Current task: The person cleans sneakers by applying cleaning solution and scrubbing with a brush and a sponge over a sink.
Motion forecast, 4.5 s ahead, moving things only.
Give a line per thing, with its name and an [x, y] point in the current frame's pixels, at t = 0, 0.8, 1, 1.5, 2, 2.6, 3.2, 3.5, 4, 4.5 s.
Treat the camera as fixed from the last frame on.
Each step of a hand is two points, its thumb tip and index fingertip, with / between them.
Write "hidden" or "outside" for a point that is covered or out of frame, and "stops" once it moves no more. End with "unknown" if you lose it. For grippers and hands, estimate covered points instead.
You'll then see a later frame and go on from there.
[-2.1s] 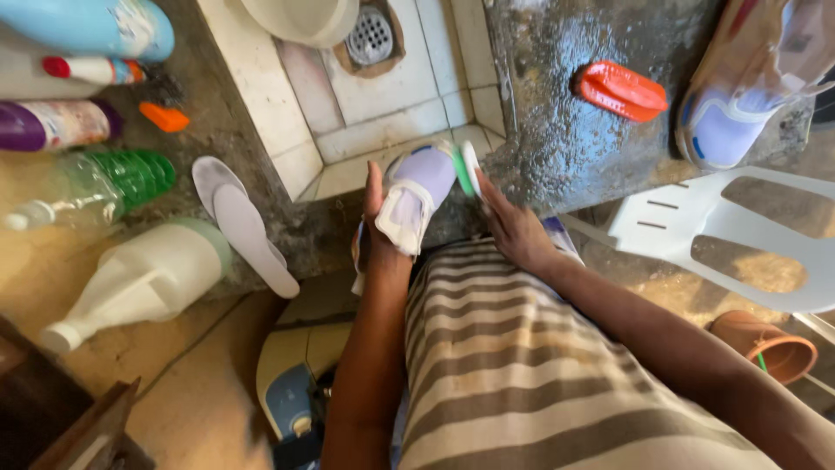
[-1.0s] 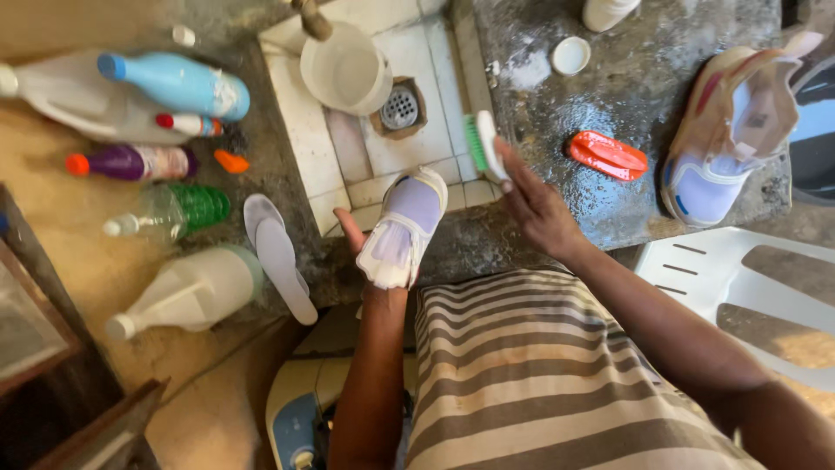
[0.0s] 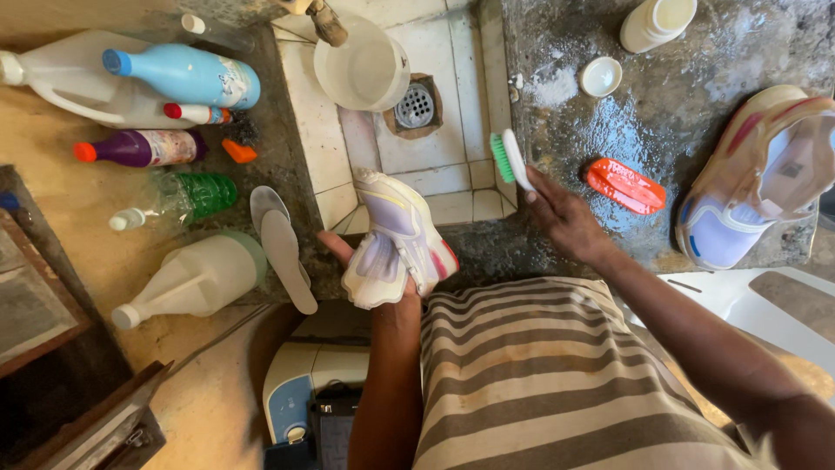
white and lavender sneaker: [398, 242] [409, 251] [400, 253] [448, 226] [417, 262] [398, 262] [427, 259] [393, 263] [315, 268] [271, 247]
green and white long-handled brush: [514, 167] [504, 188] [544, 208] [564, 220] [564, 220] [564, 220] [564, 220] [545, 206] [465, 141] hidden
left hand: [328, 237]/[382, 201] [382, 225]/[417, 227] [468, 251]/[444, 258] [461, 279]/[455, 274] [408, 291]/[390, 257] [390, 258]/[384, 244] [402, 252]/[401, 230] [367, 265]/[362, 242] [309, 283]/[299, 263] [309, 224]/[304, 210]
right hand: [527, 198]/[523, 163] [520, 215]/[512, 176] [549, 235]/[552, 197] [473, 218]/[471, 189] [450, 261]/[442, 252] [514, 253]/[514, 226] [610, 204]/[618, 170] [558, 237]/[556, 204] [476, 163]/[455, 129] [351, 107]/[334, 83]

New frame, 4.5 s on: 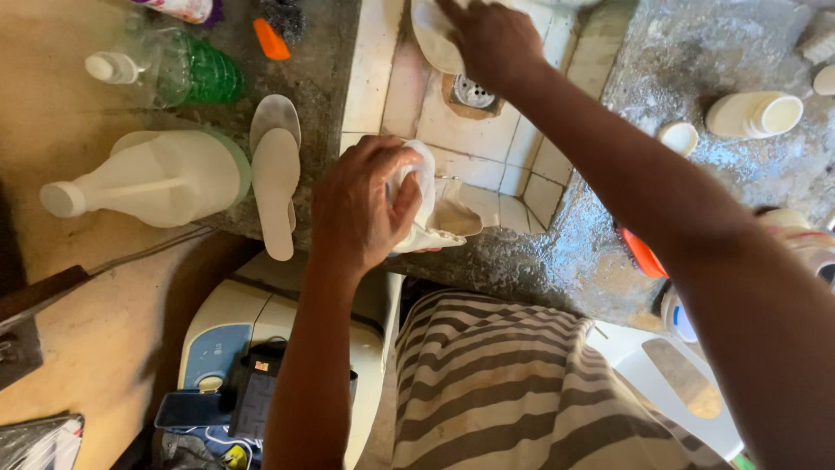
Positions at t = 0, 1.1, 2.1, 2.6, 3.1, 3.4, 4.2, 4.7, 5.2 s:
white and lavender sneaker: [424, 209] [493, 265] [488, 282] [352, 237] [313, 248] stops
white and lavender sneaker: [789, 248] [789, 248] [789, 248] [789, 248] [789, 248] [777, 257] [755, 255] [585, 203] [451, 243]
green and white long-handled brush: hidden [458, 271] [489, 239] [566, 255] [615, 306] [624, 336] [814, 314] [702, 184] [546, 194]
left hand: [410, 180]/[412, 161] [489, 281]/[499, 269] [473, 297]/[477, 276] [290, 233]/[287, 220] [550, 205]/[565, 173] [751, 295]/[814, 260] outside/[830, 233] [491, 214]/[560, 190] [402, 223]/[460, 223]
right hand: [451, 49]/[444, 12] [470, 266]/[475, 277] [509, 248]/[522, 239] [573, 277]/[590, 268] [616, 317]/[621, 311] [626, 345]/[631, 335] [800, 372]/[812, 287] [725, 271]/[669, 156] [567, 247]/[517, 192]

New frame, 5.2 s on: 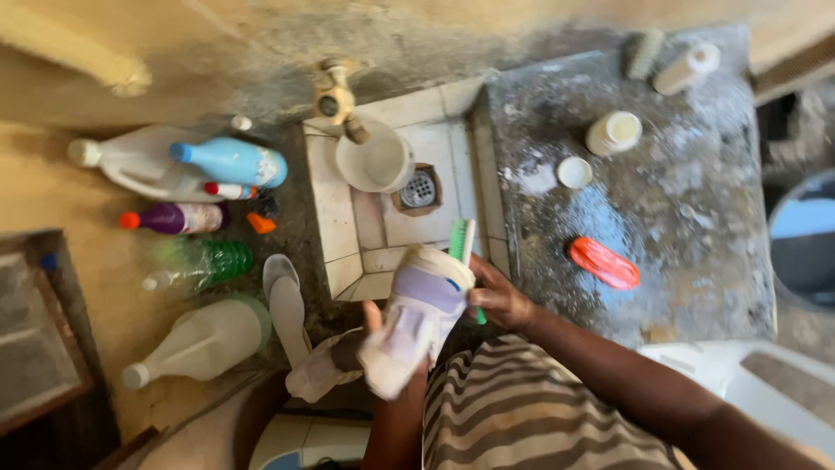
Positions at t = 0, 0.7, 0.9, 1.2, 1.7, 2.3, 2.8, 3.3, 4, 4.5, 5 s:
white and lavender sneaker: [415, 313] [363, 333] [367, 330] [383, 327] [442, 311] [454, 302] [456, 306] [461, 305] [465, 298] [479, 296] [485, 292]
green and white long-handled brush: [466, 255] [389, 166] [384, 160] [406, 189] [546, 291] [539, 302] [527, 293] [503, 273] [525, 270] [497, 303] [541, 249]
left hand: [368, 308]/[418, 296] [418, 322]/[394, 290] [412, 330]/[391, 295] [418, 342]/[411, 310] [476, 307]/[482, 303] [482, 290]/[494, 297] [485, 283]/[502, 293] [487, 281]/[502, 297] [477, 272]/[479, 289] [456, 257]/[494, 269] [436, 261]/[488, 270]
right hand: [474, 289]/[441, 260] [382, 171]/[380, 161] [379, 169]/[375, 160] [415, 184]/[423, 185] [555, 304]/[545, 273] [540, 302]/[526, 272] [533, 302]/[521, 273] [514, 276]/[502, 250] [541, 283]/[531, 257] [521, 322]/[508, 281] [544, 288]/[531, 247]

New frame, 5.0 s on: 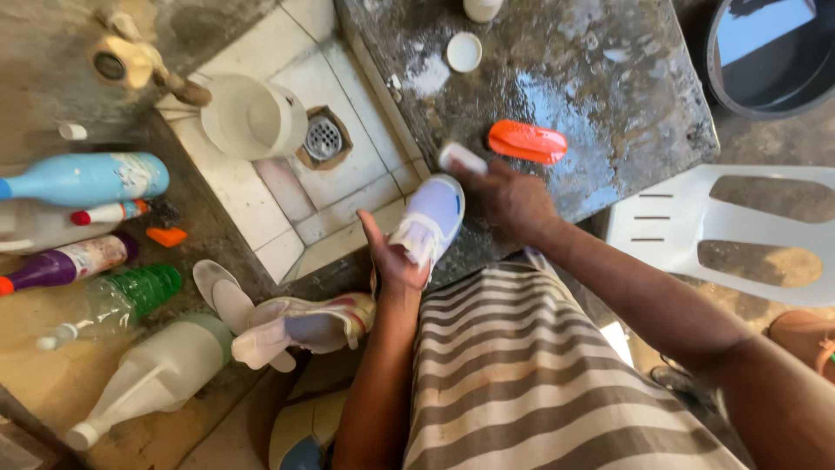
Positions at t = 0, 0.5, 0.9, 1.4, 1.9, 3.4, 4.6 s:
white and lavender sneaker: [424, 228] [420, 223] [424, 222] [433, 230] [424, 219] [343, 281] [343, 281]
green and white long-handled brush: [467, 162] [460, 166] [402, 120] [541, 137] [565, 62] hidden hidden
left hand: [364, 213]/[422, 204] [364, 210]/[423, 201] [369, 208]/[431, 194] [392, 195]/[443, 199] [420, 233]/[418, 222] [420, 463]/[429, 464] outside
right hand: [484, 203]/[456, 163] [467, 198]/[466, 154] [428, 149]/[404, 109] [548, 156]/[552, 104] [584, 84]/[602, 28] [323, 359]/[296, 366] [344, 360]/[321, 363]

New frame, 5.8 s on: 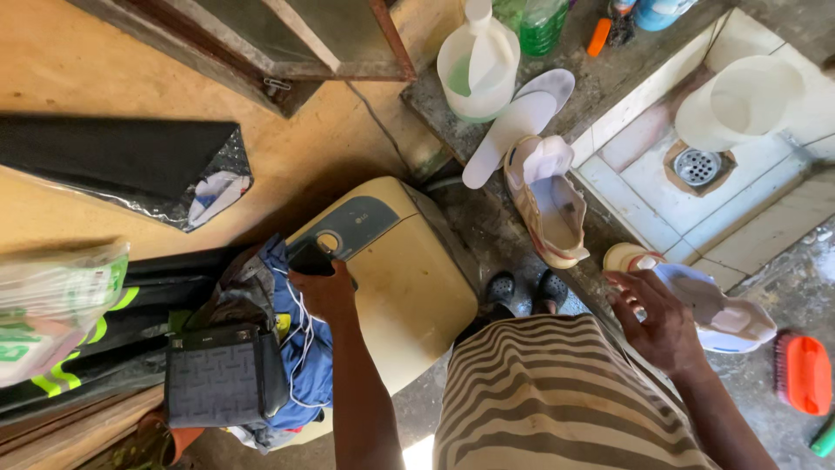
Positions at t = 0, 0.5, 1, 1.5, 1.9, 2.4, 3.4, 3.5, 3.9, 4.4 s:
white and lavender sneaker: [548, 202] [548, 202] [548, 202] [548, 202] [548, 202] [548, 202] [568, 215] [561, 218] stops
white and lavender sneaker: [698, 303] [698, 303] [698, 303] [698, 303] [698, 303] [698, 303] [698, 303] [698, 303] [698, 303] [672, 349]
smartphone with white cable: [313, 261] [321, 265] [320, 278] [325, 281] [333, 286] [340, 289] [366, 271] stops
left hand: [335, 260]/[287, 274] [356, 272]/[298, 284] [352, 282]/[303, 295] [352, 281]/[310, 300] [362, 296]/[311, 306] [363, 303]/[304, 303] [590, 289]/[584, 265] [581, 283]/[576, 265] [574, 287]/[577, 263] [719, 329]/[674, 342]
right hand: [614, 297]/[608, 273] [611, 287]/[603, 258] [648, 300]/[643, 262] [656, 315]/[655, 278] [656, 305]/[661, 270] [670, 312]/[679, 280] [787, 412]/[822, 399] [773, 425]/[816, 409] [744, 430]/[787, 415] outside

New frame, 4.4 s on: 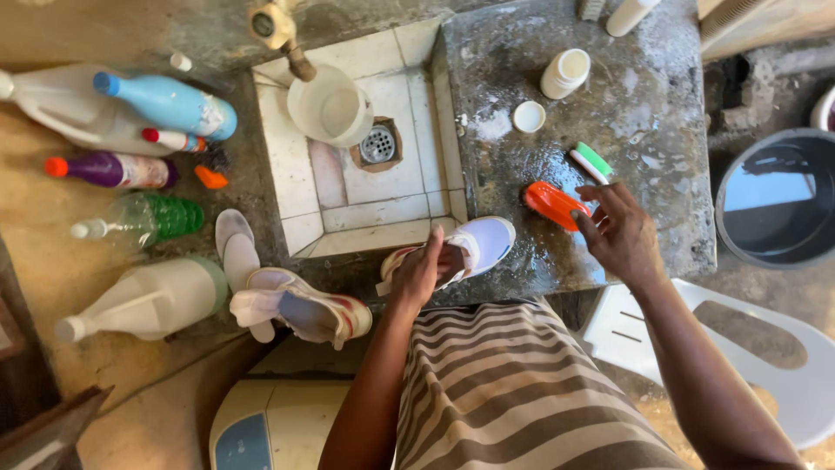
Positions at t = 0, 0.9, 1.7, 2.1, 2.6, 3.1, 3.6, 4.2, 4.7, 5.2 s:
white and lavender sneaker: [303, 308] [303, 308] [282, 345] [318, 310] [317, 301] [309, 264] [309, 264] [309, 264] [309, 264] [350, 295]
white and lavender sneaker: [453, 257] [426, 253] [438, 246] [474, 262] [491, 254] [431, 247] [404, 265] [399, 273] [515, 269] [662, 211]
left hand: [432, 231]/[450, 249] [423, 250]/[454, 240] [294, 354]/[275, 361] [333, 326]/[319, 314] [334, 310]/[308, 293] [359, 229]/[405, 211] [317, 254]/[357, 238] [310, 268]/[354, 250] [552, 376]/[525, 330] [389, 347]/[364, 330]
right hand: [579, 214]/[582, 194] [497, 195]/[468, 207] [466, 229]/[452, 243] [509, 245]/[483, 256] [536, 263]/[512, 251] [472, 293]/[464, 222] [482, 288]/[490, 192] [488, 268]/[498, 223] [560, 262]/[527, 258] [688, 214]/[665, 202]

